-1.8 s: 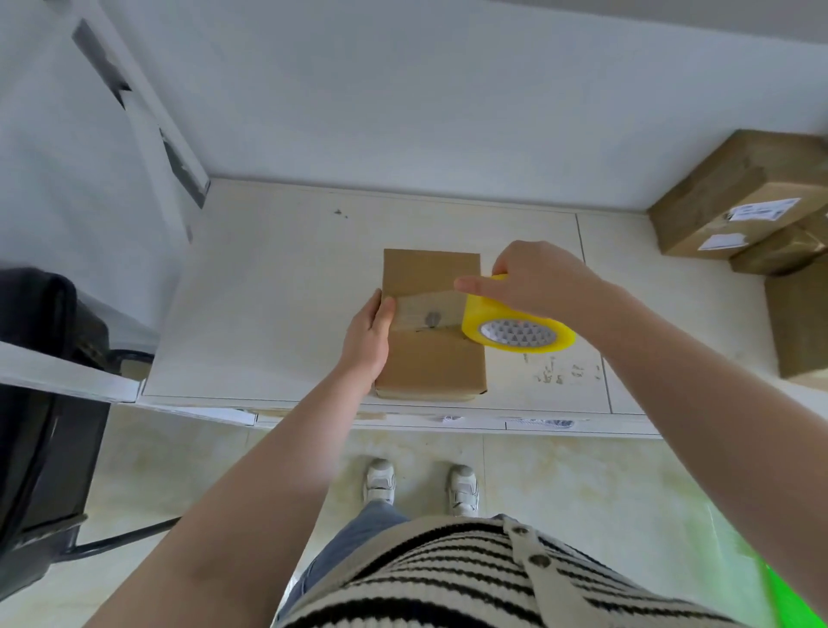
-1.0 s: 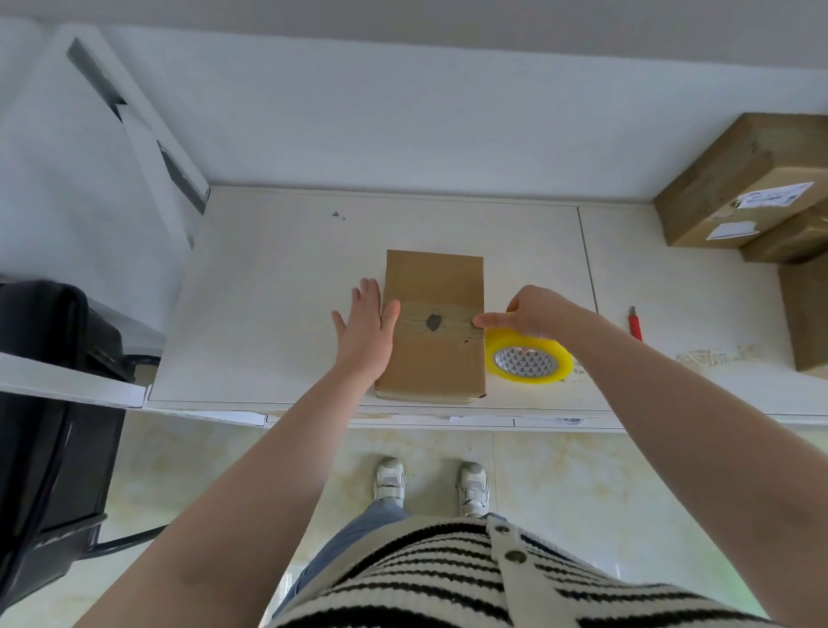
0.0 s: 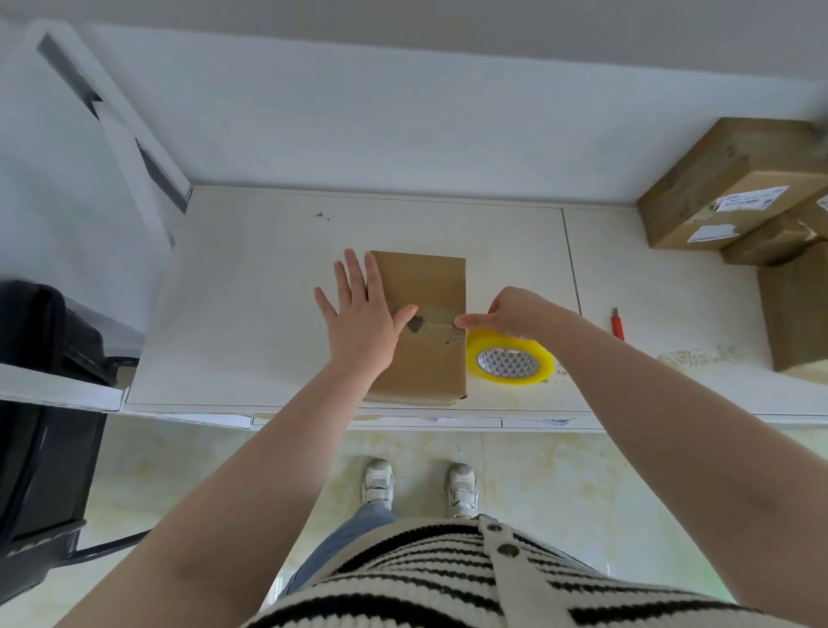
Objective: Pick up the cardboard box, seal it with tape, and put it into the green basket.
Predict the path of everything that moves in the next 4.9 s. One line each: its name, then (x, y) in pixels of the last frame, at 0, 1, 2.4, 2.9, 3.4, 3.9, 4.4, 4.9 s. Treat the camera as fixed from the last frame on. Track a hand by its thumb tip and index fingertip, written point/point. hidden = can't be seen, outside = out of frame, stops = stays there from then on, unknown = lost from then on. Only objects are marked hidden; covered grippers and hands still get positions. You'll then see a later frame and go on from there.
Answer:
small cardboard box: (418, 328) (419, 329) (433, 319) stops
yellow tape roll: (510, 357) (511, 355) (540, 330) stops
red utility knife: (618, 328) (618, 328) (621, 331) (544, 286) (543, 333) (525, 337) (590, 349) (586, 373)
left hand: (410, 300)/(364, 254) (449, 300)/(434, 254) (475, 303)/(438, 245) (474, 302)/(436, 247) stops
right hand: (451, 320)/(503, 330) (451, 318)/(497, 332) (625, 328)/(618, 329) (533, 278)/(520, 279) (511, 320)/(531, 328) (497, 307)/(528, 327) (591, 336)/(586, 336) (487, 309)/(476, 298)

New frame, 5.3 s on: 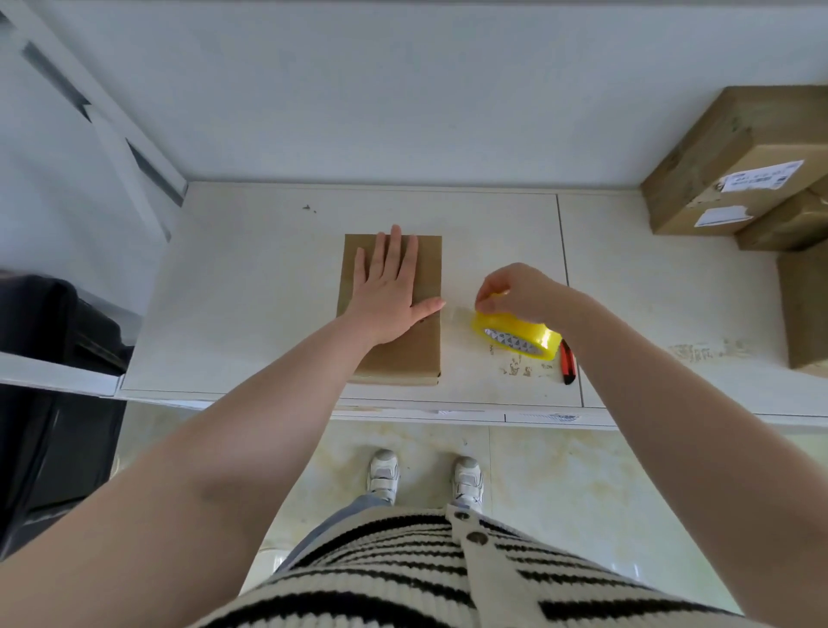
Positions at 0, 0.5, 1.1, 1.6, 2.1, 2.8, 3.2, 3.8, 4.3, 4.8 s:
small cardboard box: (392, 309) (392, 311) (392, 311) (392, 311) (392, 311) (392, 311) (392, 311) (372, 307) (365, 307) (364, 304)
yellow tape roll: (516, 331) (528, 340) (509, 334) (512, 331) (514, 325) (515, 293) (513, 317) stops
left hand: (442, 296)/(410, 235) (515, 309)/(508, 284) (510, 288)/(505, 290) (505, 279)/(513, 263) (501, 267)/(495, 276) (473, 269)/(452, 240) (369, 282)/(341, 263) (379, 297)/(359, 295) (393, 295)/(355, 301) (407, 274)/(379, 228)
right hand: (476, 308)/(477, 308) (526, 305)/(518, 297) (512, 296)/(515, 288) (520, 278)/(518, 283) (546, 258)/(568, 259) (551, 275)/(535, 282) (542, 321)/(548, 312) (451, 318)/(425, 304) (429, 286)/(432, 310) (431, 289)/(432, 314)

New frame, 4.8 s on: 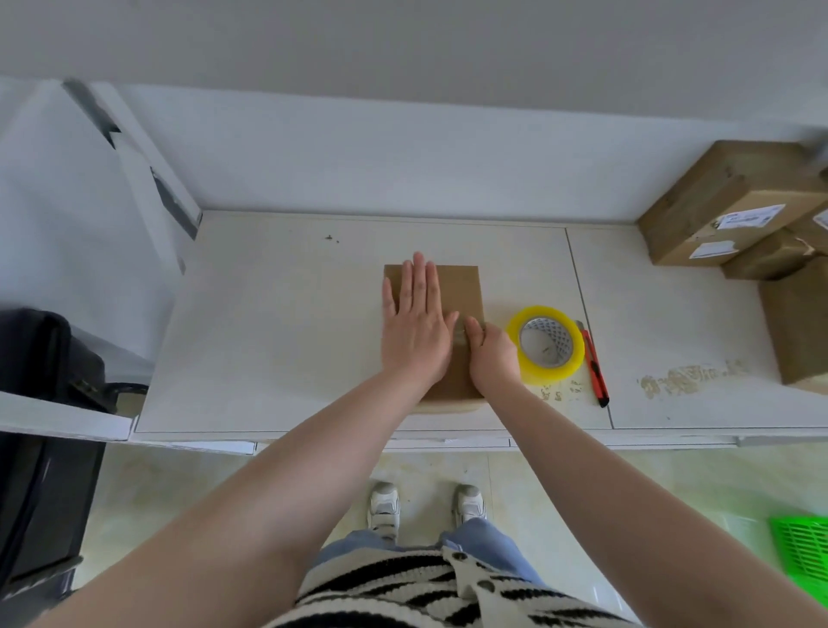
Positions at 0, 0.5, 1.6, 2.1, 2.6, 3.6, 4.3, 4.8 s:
small cardboard box: (437, 337) (408, 331) (475, 333) outside outside outside outside outside
left hand: (452, 305)/(424, 260) (429, 283)/(371, 261) (426, 308)/(459, 323) (737, 404)/(731, 374) outside outside outside outside
right hand: (473, 319)/(470, 343) (448, 306)/(439, 295) (535, 315)/(539, 308) outside/(821, 478) outside outside outside outside

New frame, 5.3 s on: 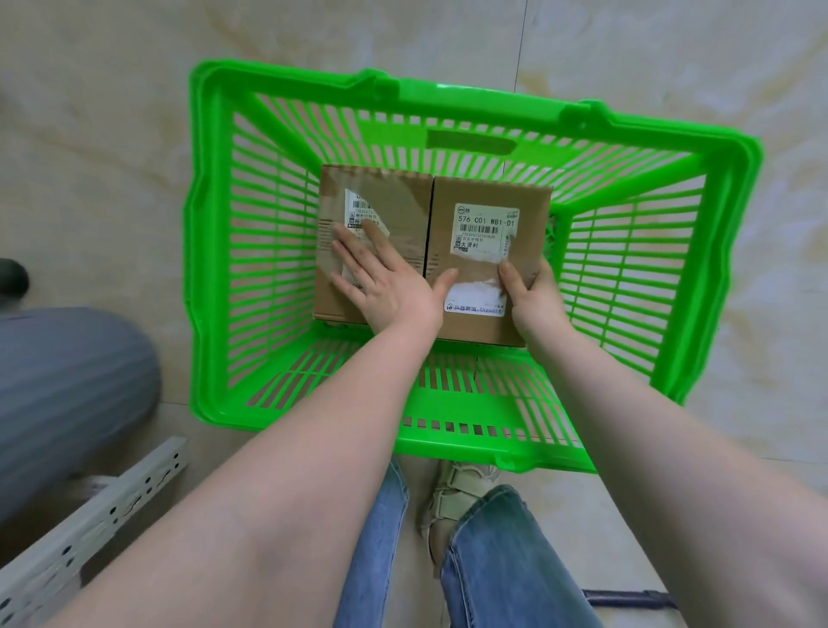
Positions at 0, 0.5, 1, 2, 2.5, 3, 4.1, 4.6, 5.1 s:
left hand: (452, 265)/(358, 223) (415, 284)/(402, 274) unknown
right hand: (499, 261)/(519, 255) (470, 283)/(471, 288) unknown

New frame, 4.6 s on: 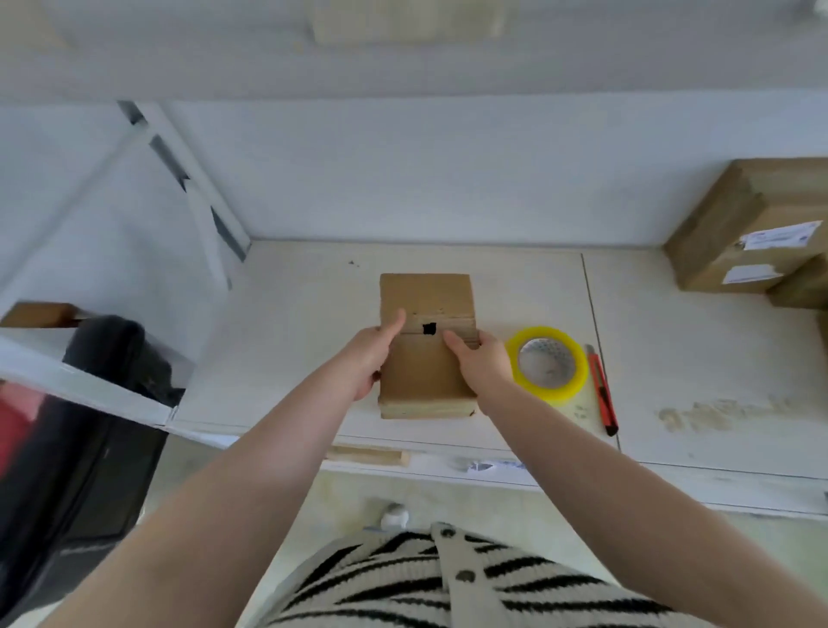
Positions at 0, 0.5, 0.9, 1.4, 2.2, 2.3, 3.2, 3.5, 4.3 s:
yellow tape roll: (546, 364) (546, 364) (551, 336) (500, 320) (522, 332) (510, 333) (487, 338) stops
small cardboard box: (427, 343) (442, 350) (443, 360) stops
left hand: (405, 307)/(403, 335) (424, 336)/(421, 342) (429, 317)/(396, 290) (484, 301)/(472, 267) (384, 291)/(385, 305) (380, 312)/(375, 334) (389, 338)/(386, 346) (389, 333)/(394, 352) (396, 333)/(390, 361)
right hand: (448, 328)/(454, 334) (505, 339)/(519, 337) (536, 351)/(541, 350) (506, 353)/(504, 337) (488, 286)/(521, 313) (467, 294)/(510, 315) (438, 300)/(481, 312) (439, 299)/(482, 311) (443, 293)/(475, 311)

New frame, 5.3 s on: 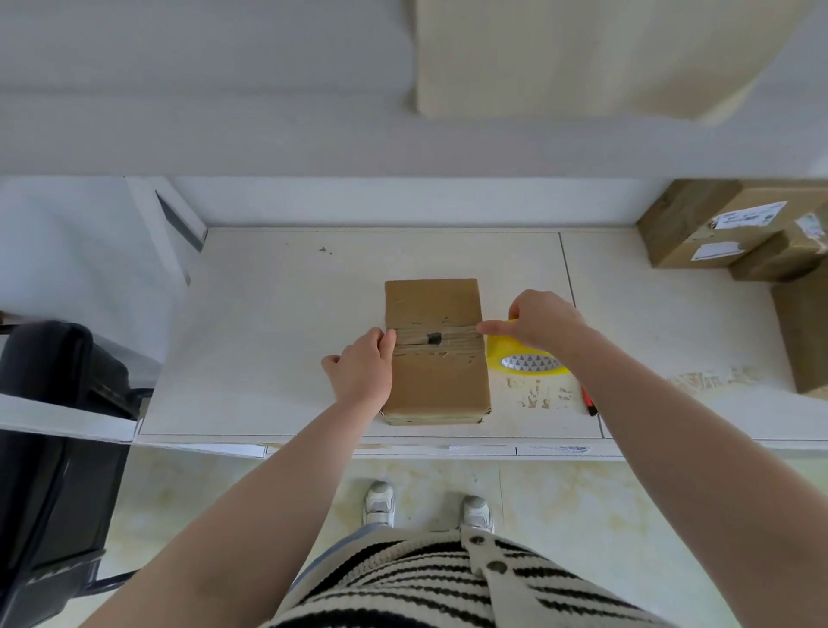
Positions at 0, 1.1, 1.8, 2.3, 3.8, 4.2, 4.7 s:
left hand: (380, 327)/(381, 358) (413, 339)/(378, 383) (405, 336)/(378, 382) (401, 336)/(384, 381) (458, 313)/(433, 270) (456, 307)/(439, 266) (465, 324)/(450, 278)

